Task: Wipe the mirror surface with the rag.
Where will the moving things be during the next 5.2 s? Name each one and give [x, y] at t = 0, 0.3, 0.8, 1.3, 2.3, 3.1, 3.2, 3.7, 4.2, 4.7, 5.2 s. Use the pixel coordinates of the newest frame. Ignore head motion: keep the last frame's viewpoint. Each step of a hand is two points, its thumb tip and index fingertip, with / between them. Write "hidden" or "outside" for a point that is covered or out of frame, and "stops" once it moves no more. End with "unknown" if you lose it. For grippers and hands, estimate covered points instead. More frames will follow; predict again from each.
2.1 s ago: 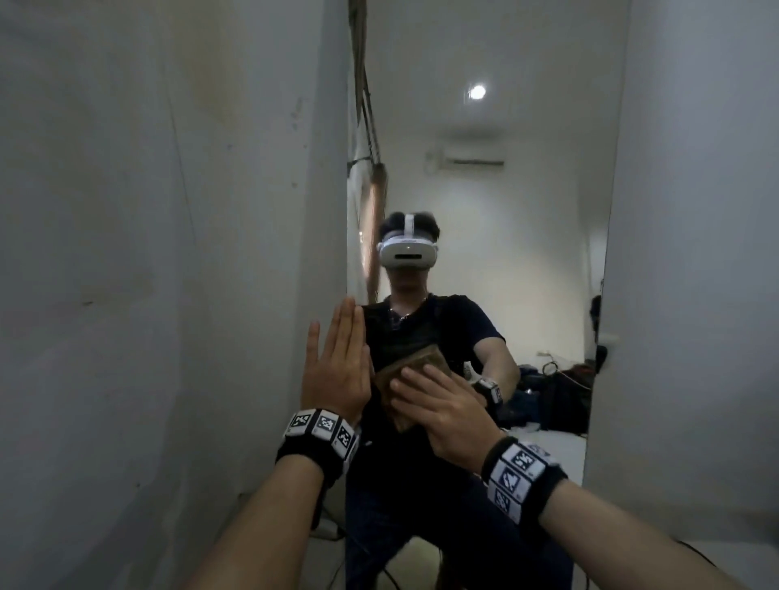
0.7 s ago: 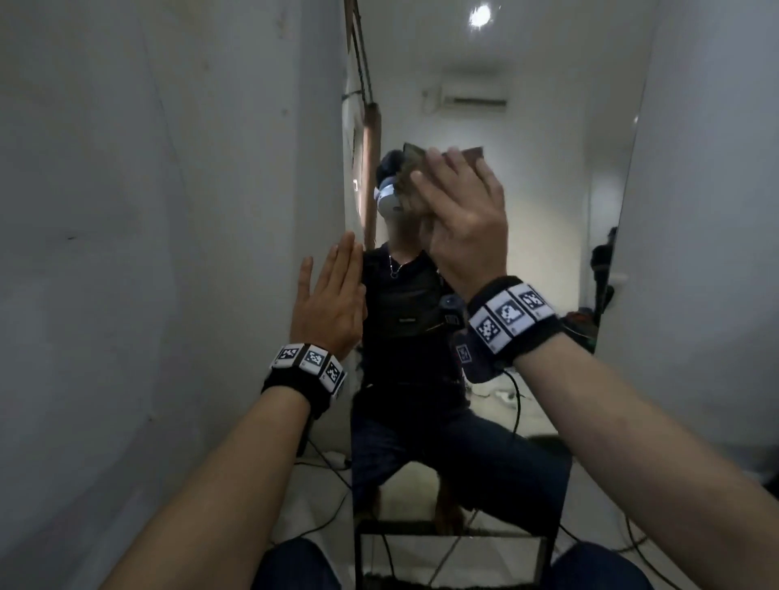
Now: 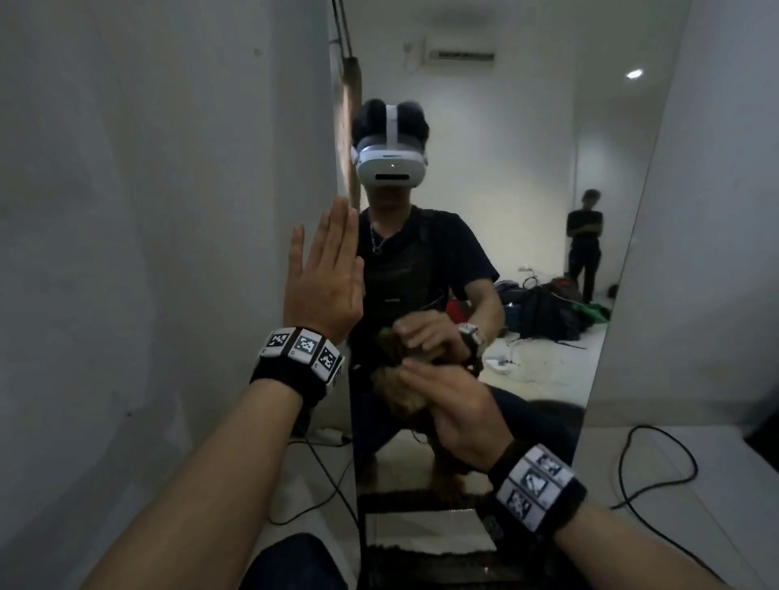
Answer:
brown rag: [402, 391] [461, 180] [399, 340] [392, 412] [398, 495] [372, 523] [377, 527] [545, 235] [480, 516] [505, 252] [474, 508]
left hand: [355, 260]/[348, 211] [355, 257]/[347, 213] [353, 256]/[342, 212] [361, 384]/[357, 343] [353, 429]/[357, 378] [347, 425]/[354, 379] [354, 423]/[354, 379] [377, 404]/[367, 359] stops
right hand: [431, 385]/[404, 366] [480, 201]/[467, 170] [404, 358]/[382, 344] [410, 415]/[394, 396] [408, 521]/[384, 511] [371, 563]/[354, 544] [381, 542]/[364, 523] [541, 259]/[519, 234] [479, 536]/[461, 521] [490, 285]/[471, 260] [489, 521]/[468, 500]

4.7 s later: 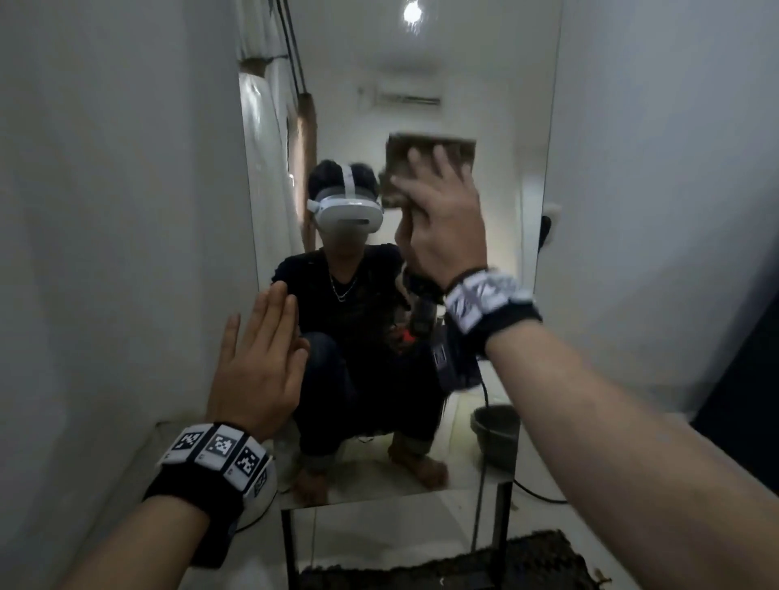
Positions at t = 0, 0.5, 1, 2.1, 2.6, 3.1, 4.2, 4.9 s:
brown rag: [426, 168] [414, 475] [400, 261] [502, 338] [525, 365] [497, 399] [348, 480] [489, 322]
left hand: [299, 350]/[287, 299] [299, 353]/[287, 297] [300, 351]/[287, 297] [299, 353]/[286, 297] [298, 357]/[286, 299] [300, 355]/[286, 297] [277, 481]/[282, 419] [276, 479]/[283, 419]
right hand: [414, 207]/[393, 180] [432, 491]/[406, 465] [390, 298]/[373, 279] [498, 377]/[480, 346] [552, 375]/[530, 361] [493, 437]/[474, 409] [337, 504]/[330, 483] [486, 353]/[472, 327]

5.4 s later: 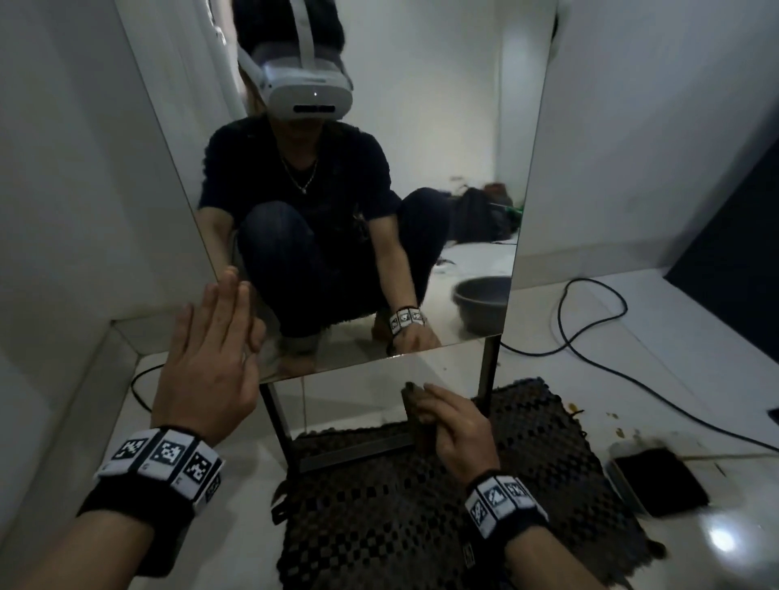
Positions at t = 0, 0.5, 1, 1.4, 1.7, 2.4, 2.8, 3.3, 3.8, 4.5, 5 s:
brown rag: [419, 411] [473, 155] [477, 149] [338, 256] [362, 419] [275, 308] [333, 420] outside [236, 244] [332, 108] [401, 201]
left hand: [246, 356]/[236, 288] [249, 355]/[237, 287] [250, 353]/[239, 286] [253, 352]/[239, 286] [248, 356]/[238, 286] [230, 318]/[221, 254] [236, 331]/[222, 256] [248, 314]/[227, 259] [246, 314]/[233, 266] [253, 163]/[213, 83] [250, 164]/[206, 76]
right hand: [440, 414]/[414, 395] [486, 149]/[515, 120] [476, 181]/[500, 135] [368, 271]/[342, 248] [375, 410]/[351, 399] [301, 316]/[272, 302] [327, 430]/[312, 430] outside [271, 251]/[233, 239] [366, 128]/[334, 96] [435, 198]/[410, 185]

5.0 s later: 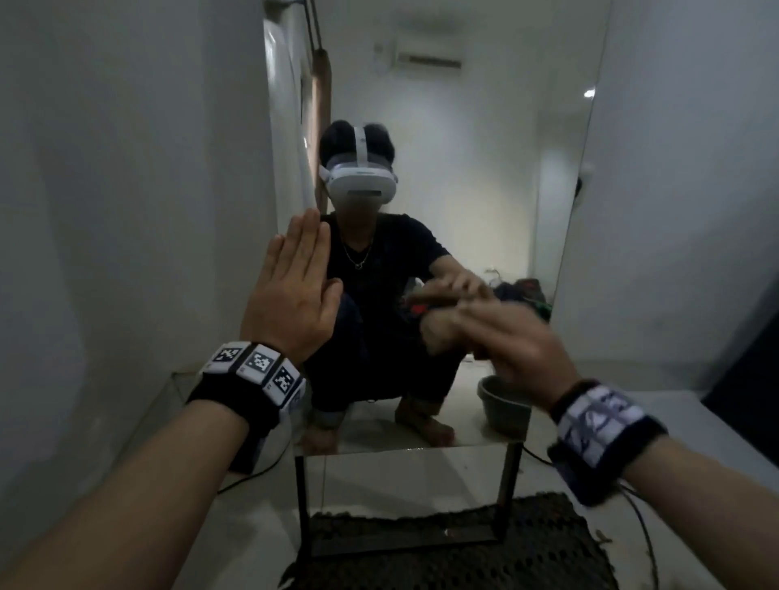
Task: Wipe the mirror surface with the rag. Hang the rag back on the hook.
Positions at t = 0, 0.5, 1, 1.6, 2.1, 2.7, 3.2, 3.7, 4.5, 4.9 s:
brown rag: [446, 326] [514, 355] [409, 421] [269, 261] outside hidden hidden hidden hidden hidden
left hand: [334, 283]/[318, 225] [334, 282]/[318, 224] [333, 287]/[325, 241] [259, 244]/[265, 238] outside unknown
right hand: [472, 328]/[454, 315] [533, 379]/[510, 354] [415, 439]/[403, 409] [281, 274]/[282, 262] outside unknown

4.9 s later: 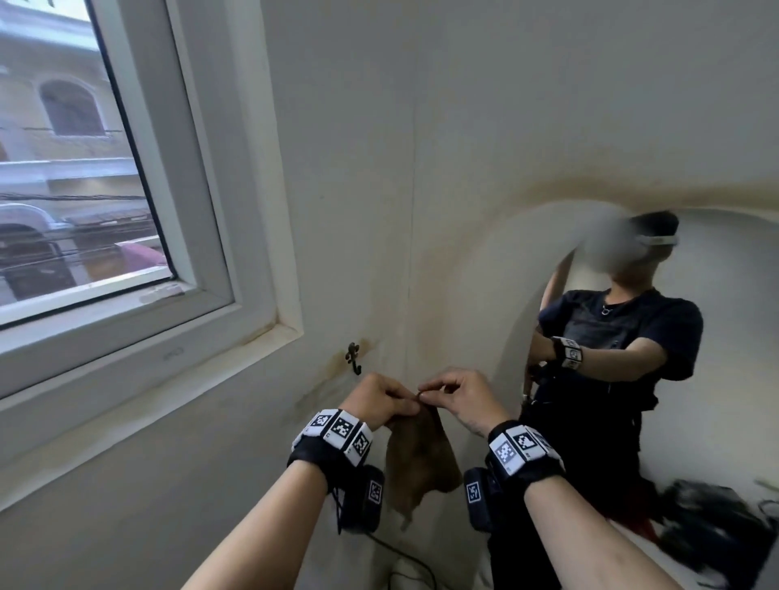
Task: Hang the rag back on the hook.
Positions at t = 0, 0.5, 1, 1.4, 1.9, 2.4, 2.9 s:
brown rag: [420, 456] [391, 422] [370, 419] [383, 406] [380, 392] [370, 395] [371, 407]
left hand: [414, 407]/[413, 403] [376, 373]/[378, 377] [352, 381]/[351, 385] [368, 377]/[368, 378] [348, 375]/[349, 381] [346, 384]/[343, 389] [354, 379]/[357, 378]
right hand: [417, 398]/[417, 387] [369, 388]/[375, 386] [361, 373]/[363, 381] [372, 368]/[372, 374] [375, 366]/[380, 373] [358, 367]/[361, 372] [364, 381]/[354, 385]

